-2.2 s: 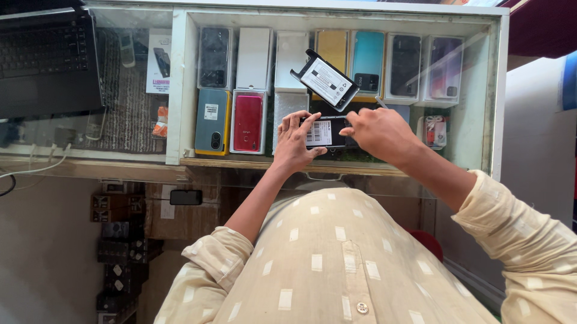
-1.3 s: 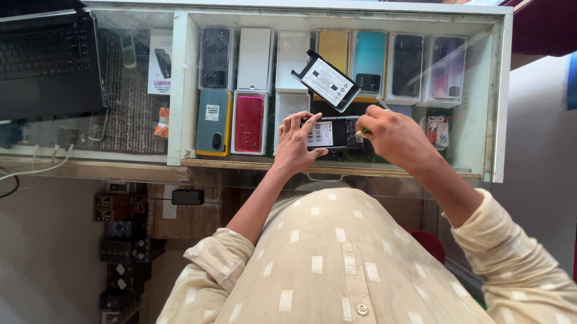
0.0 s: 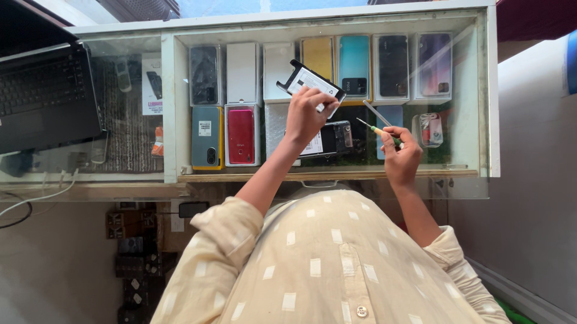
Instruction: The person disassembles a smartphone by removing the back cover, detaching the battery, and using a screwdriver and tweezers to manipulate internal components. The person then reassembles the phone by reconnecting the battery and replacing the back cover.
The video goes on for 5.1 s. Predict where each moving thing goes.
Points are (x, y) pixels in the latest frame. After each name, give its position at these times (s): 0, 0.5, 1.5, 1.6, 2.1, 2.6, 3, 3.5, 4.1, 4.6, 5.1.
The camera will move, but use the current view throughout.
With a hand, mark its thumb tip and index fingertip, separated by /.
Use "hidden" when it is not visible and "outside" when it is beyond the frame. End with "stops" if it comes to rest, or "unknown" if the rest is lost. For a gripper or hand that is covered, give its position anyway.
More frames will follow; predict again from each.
black smartphone with barcode label: (328, 140) (328, 140) (314, 138) (315, 139) (316, 141) (316, 140) (326, 146) (321, 158) (310, 139) (306, 140) (306, 141)
green and yellow screwdriver: (380, 132) (370, 130) (354, 132) (354, 132) (357, 132) (356, 127) stops
left hand: (338, 103)/(335, 101) (304, 154)/(292, 118) (292, 145)/(289, 133) (290, 138)/(294, 134) (281, 140)/(294, 134) (297, 142)/(299, 135) (310, 159)/(310, 146) (294, 129)/(342, 142) (305, 125)/(308, 122) (312, 125)/(301, 120) (315, 126)/(299, 121)
right hand: (384, 131)/(384, 130) (370, 137)/(375, 129) (346, 146)/(355, 130) (349, 144)/(356, 128) (357, 139)/(354, 129) (354, 139)/(353, 128) (359, 136)/(362, 123) (344, 129)/(339, 120) (336, 158)/(330, 152) (335, 164)/(334, 159) (336, 167)/(336, 162)

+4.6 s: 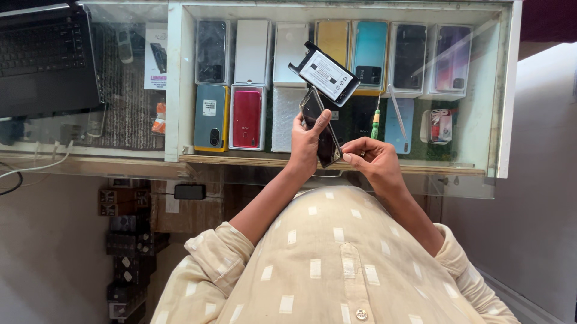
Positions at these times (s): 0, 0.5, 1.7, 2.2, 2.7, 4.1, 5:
black smartphone with barcode label: (322, 129) (321, 130) (319, 131) (320, 133) (321, 134) (324, 137) (323, 140)
left hand: (326, 114)/(313, 108) (329, 116)/(311, 110) (324, 122)/(312, 105) (324, 123)/(313, 106) (325, 124)/(313, 107) (336, 138)/(320, 108) (338, 140)/(322, 111)
right hand: (346, 157)/(346, 151) (346, 160)/(347, 155) (335, 159)/(332, 149) (336, 152)/(333, 144) (335, 149)/(331, 139) (339, 133)/(340, 94) (340, 120)/(336, 101)

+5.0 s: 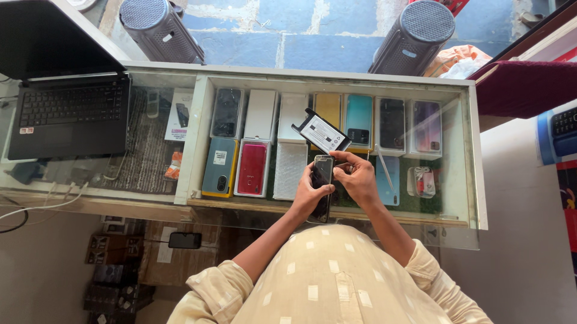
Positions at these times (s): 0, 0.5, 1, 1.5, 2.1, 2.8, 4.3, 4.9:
black smartphone with barcode label: (321, 187) (324, 189) (323, 188) (325, 189) (328, 190) (333, 189) (333, 189) (323, 174)
left hand: (334, 187)/(320, 161) (335, 191)/(323, 163) (335, 192)/(322, 164) (338, 194)/(321, 163) (338, 201)/(325, 164) (339, 206)/(330, 163) (338, 207)/(332, 165) (322, 165)/(320, 157)
right hand: (336, 169)/(332, 153) (340, 163)/(336, 157) (338, 161)/(336, 158) (343, 162)/(340, 160) (343, 165)/(348, 164) (351, 174)/(354, 170) (347, 173)/(351, 166) (337, 193)/(334, 176)

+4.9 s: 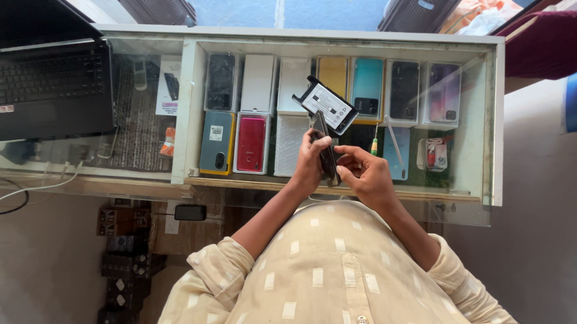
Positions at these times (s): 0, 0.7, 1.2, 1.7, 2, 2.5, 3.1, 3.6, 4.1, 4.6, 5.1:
black smartphone with barcode label: (326, 149) (328, 148) (324, 145) (325, 145) (325, 146) (325, 147) (323, 141) (342, 151) (339, 147) (337, 156) (337, 156)
left hand: (326, 139)/(323, 131) (339, 145)/(319, 127) (328, 135)/(319, 127) (328, 132)/(325, 130) (327, 131)/(327, 130) (325, 132)/(326, 130) (318, 125)/(326, 126) (338, 164)/(324, 124) (350, 168)/(330, 123) stops
right hand: (341, 170)/(338, 151) (350, 173)/(354, 143) (348, 170)/(343, 158) (349, 169)/(343, 157) (346, 171)/(341, 158) (346, 173)/(342, 159) (336, 173)/(338, 156) (358, 144)/(351, 135) (354, 120)/(343, 117) (350, 144)/(348, 125) (350, 148)/(347, 124)

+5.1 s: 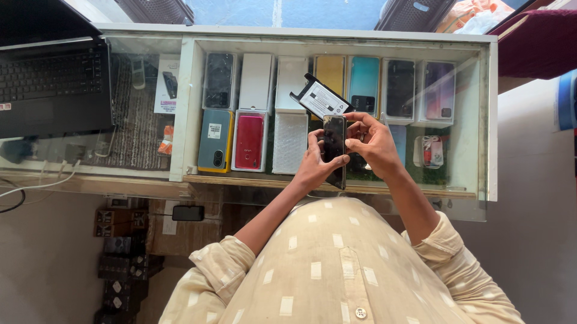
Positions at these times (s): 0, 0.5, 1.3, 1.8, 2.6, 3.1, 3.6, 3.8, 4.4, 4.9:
left hand: (348, 158)/(323, 130) (348, 160)/(323, 132) (337, 146)/(321, 134) (340, 147)/(321, 133) (335, 145)/(317, 132) (340, 146)/(318, 132) (336, 144)/(317, 133) stops
right hand: (347, 143)/(344, 119) (347, 146)/(342, 120) (342, 157)/(338, 135) (344, 156)/(340, 141) (341, 157)/(336, 143) (341, 161)/(338, 148) (341, 164)/(338, 149) stops

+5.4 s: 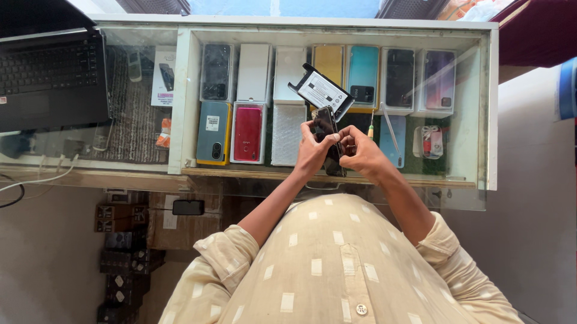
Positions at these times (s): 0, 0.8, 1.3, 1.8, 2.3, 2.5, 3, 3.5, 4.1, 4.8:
black smartphone with barcode label: (329, 141) (329, 143) (327, 141) (326, 141) (324, 140) (315, 139) (314, 133) (320, 134) stops
left hand: (336, 136)/(316, 124) (334, 136)/(317, 124) (332, 134)/(316, 123) (331, 135)/(316, 122) (322, 136)/(316, 122) (305, 132)/(321, 117) (293, 128)/(328, 109) (300, 127)/(334, 113) (301, 129)/(332, 119) (298, 130)/(330, 119)
right hand: (342, 161)/(337, 141) (343, 165)/(336, 146) (341, 167)/(336, 144) (342, 171)/(340, 159) (336, 171)/(335, 158) (334, 164)/(332, 154) (337, 152)/(339, 149) (332, 156)/(333, 149) (328, 157)/(324, 152) (328, 157)/(326, 156)

